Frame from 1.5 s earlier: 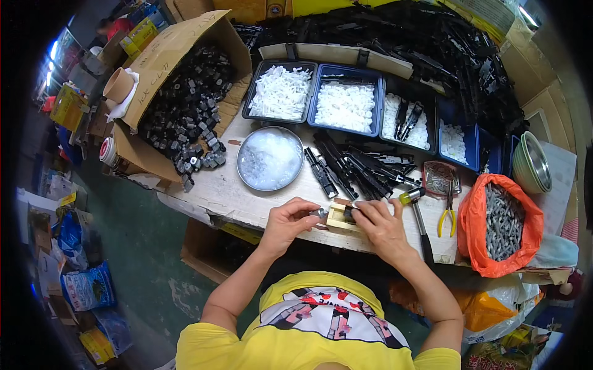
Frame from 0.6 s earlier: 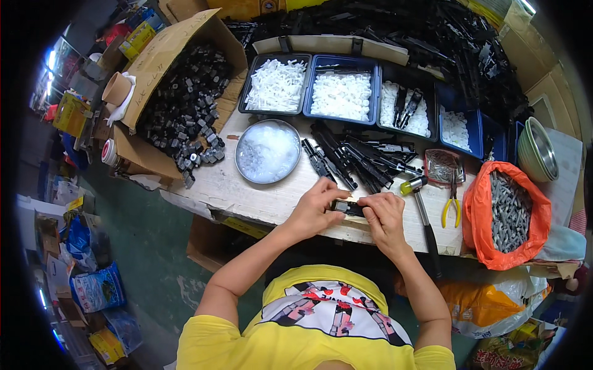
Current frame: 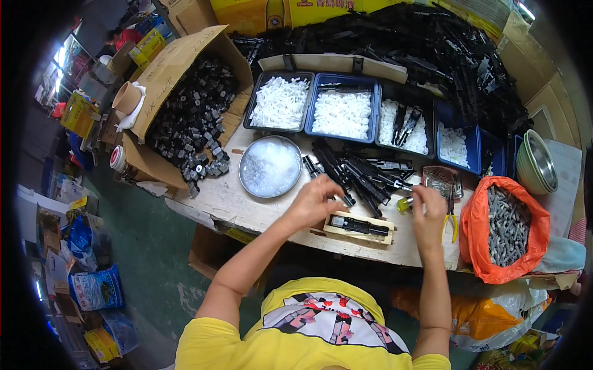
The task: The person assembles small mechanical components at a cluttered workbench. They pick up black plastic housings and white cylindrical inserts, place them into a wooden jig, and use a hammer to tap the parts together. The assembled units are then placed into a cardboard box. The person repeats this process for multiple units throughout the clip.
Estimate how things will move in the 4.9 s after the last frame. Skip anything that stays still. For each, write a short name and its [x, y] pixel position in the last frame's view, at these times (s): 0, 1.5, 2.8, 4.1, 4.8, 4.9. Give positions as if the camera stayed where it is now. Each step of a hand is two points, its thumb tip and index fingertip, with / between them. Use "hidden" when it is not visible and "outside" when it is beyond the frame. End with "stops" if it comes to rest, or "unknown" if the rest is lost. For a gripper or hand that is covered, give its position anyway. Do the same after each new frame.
small white plastic insert: hidden [360, 187] [353, 210] hidden hidden hidden
left hand: [339, 204]/[339, 197] [359, 195]/[362, 179] [352, 215]/[356, 203] [355, 215]/[359, 204] [389, 138]/[388, 137] [389, 136]/[388, 136]
right hand: [415, 196]/[414, 191] [393, 200]/[394, 198] [365, 210]/[367, 207] [427, 192]/[428, 189] [433, 187]/[434, 183] [431, 186]/[432, 183]

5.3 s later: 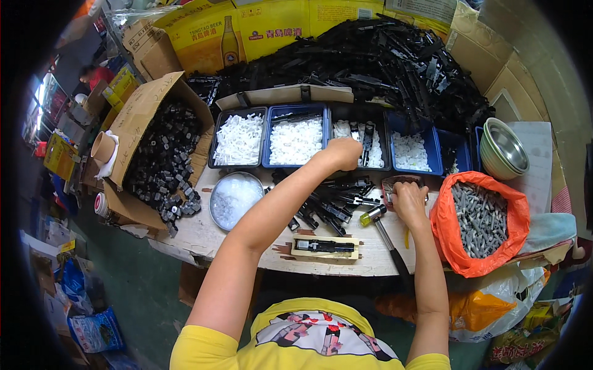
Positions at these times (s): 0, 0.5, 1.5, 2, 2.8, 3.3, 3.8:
small white plastic insert: hidden hidden [331, 233] [324, 240] [320, 243] hidden hidden
left hand: [348, 161]/[350, 159] [345, 159]/[349, 158] [323, 235]/[329, 229] [320, 241]/[325, 236] [318, 254]/[316, 240] [319, 253]/[320, 241] [404, 163]/[405, 161]
right hand: [396, 195]/[397, 193] [401, 194]/[399, 190] [338, 230]/[339, 229] [335, 238]/[329, 233] [329, 250]/[327, 246] [345, 241]/[342, 235] [394, 199]/[394, 194]

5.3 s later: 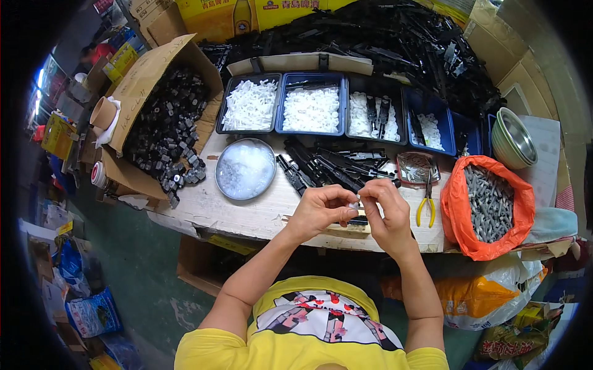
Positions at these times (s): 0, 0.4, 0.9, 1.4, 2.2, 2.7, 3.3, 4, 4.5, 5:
black plastic housing: [358, 221] [358, 221] hidden hidden hidden [337, 218] [337, 218] [347, 220] [340, 218] [340, 218]
small white plastic insert: [355, 204] [357, 206] [359, 208] [356, 219] [346, 216] [338, 217] hidden hidden hidden hidden
left hand: [356, 211]/[357, 203] [358, 215]/[359, 204] [360, 218]/[361, 205] [350, 222]/[354, 214] [341, 223]/[344, 210] [327, 219]/[327, 213] [333, 224]/[332, 219] [338, 227]/[341, 216] [268, 117]/[270, 114] [257, 105]/[257, 100]
right hand: [364, 201]/[365, 193] [368, 203]/[371, 197] [366, 208]/[369, 203] [364, 214]/[362, 208] [353, 221]/[355, 216] [350, 221]/[351, 218] [349, 220]/[347, 218] [486, 214]/[494, 202] [487, 215]/[491, 204] [488, 210]/[490, 206]

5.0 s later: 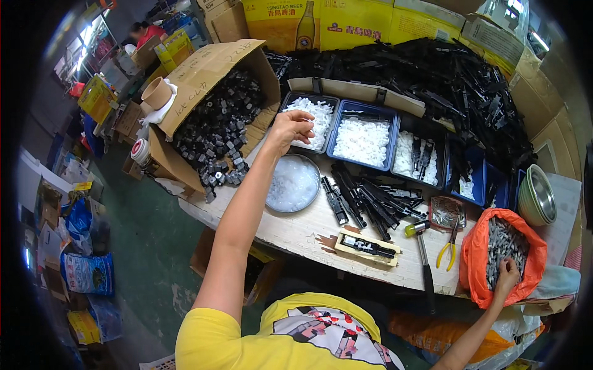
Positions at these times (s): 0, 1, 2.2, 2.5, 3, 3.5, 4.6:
small white plastic pin: [311, 118] [265, 170] [358, 239] hidden hidden hidden hidden
gray metal lever: hidden [495, 244] [370, 243] [382, 253] stops
left hand: [313, 124]/[314, 119] [263, 172]/[265, 166] [360, 229]/[363, 230] [366, 244]/[368, 229] [365, 253]/[371, 238] [366, 253]/[370, 241] [365, 253]/[366, 251]
right hand: [503, 263]/[505, 260] [494, 249]/[497, 243] [380, 252]/[378, 242] [398, 259]/[397, 258] [395, 260]/[396, 261] [393, 255]/[395, 257] [392, 253]/[398, 258]

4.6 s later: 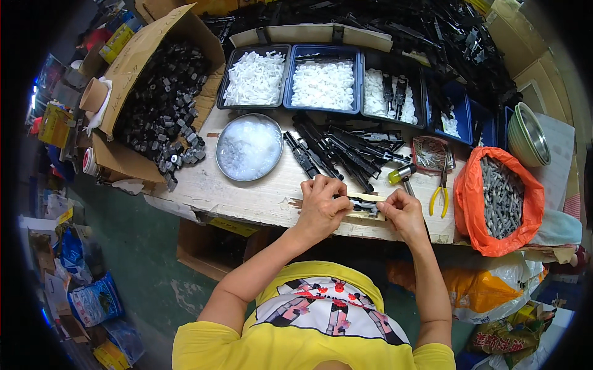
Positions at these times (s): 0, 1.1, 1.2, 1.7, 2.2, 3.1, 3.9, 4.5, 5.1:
yellow-faced hammer with black handle: [412, 197] [412, 197] [412, 197] [412, 197] [411, 198] [410, 198] [407, 236] [392, 217] [389, 207]
black plastic housing: [358, 204] [356, 207] [356, 207] [355, 206] [351, 204] [354, 207] [349, 205] [344, 204] [344, 204]
black plastic housing cover: [387, 92] [387, 92] [387, 92] [396, 77] [363, 170] [353, 203] [350, 202] [344, 202] [344, 202]
left hand: [347, 210]/[347, 208] [344, 213]/[347, 209] [345, 212]/[346, 209] [345, 212]/[346, 208] [325, 208]/[322, 189] [327, 211]/[348, 202] [329, 212]/[348, 204] [323, 207]/[336, 178] [328, 213]/[316, 173]
right hand: [378, 205]/[385, 209] [383, 141]/[390, 143] [386, 105]/[392, 104] [399, 83]/[399, 71] [368, 183]/[375, 165] [405, 197]/[411, 182] [391, 222]/[396, 219] [362, 204]/[367, 199] [360, 190]/[363, 189]

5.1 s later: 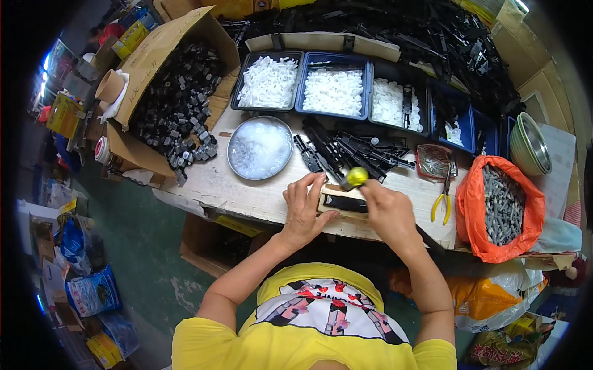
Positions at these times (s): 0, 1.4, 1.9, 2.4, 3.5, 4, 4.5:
yellow-faced hammer with black handle: [391, 209] [415, 210] stops
yellow-handled pliers: [444, 195] [367, 221] [357, 233] [384, 214] [437, 203] stops
black plastic housing: [348, 204] [323, 212] [303, 238] [231, 244] hidden hidden hidden
black plastic housing cover: [348, 203] [323, 210] [303, 238] [231, 244] hidden hidden hidden
small dark gray end cap: hidden hidden hidden hidden [211, 159] [201, 173] [206, 180]
left hand: [333, 215]/[323, 176] [340, 210]/[342, 195] [328, 214]/[332, 219] [236, 243]/[228, 228] [217, 162]/[209, 151] [203, 180]/[201, 171] [209, 186]/[205, 173]
right hand: [364, 193]/[367, 192] [361, 233]/[368, 225] [354, 245]/[363, 239] [376, 220]/[384, 217] [377, 142]/[387, 144] [382, 142]/[386, 143] [429, 144]/[430, 145]

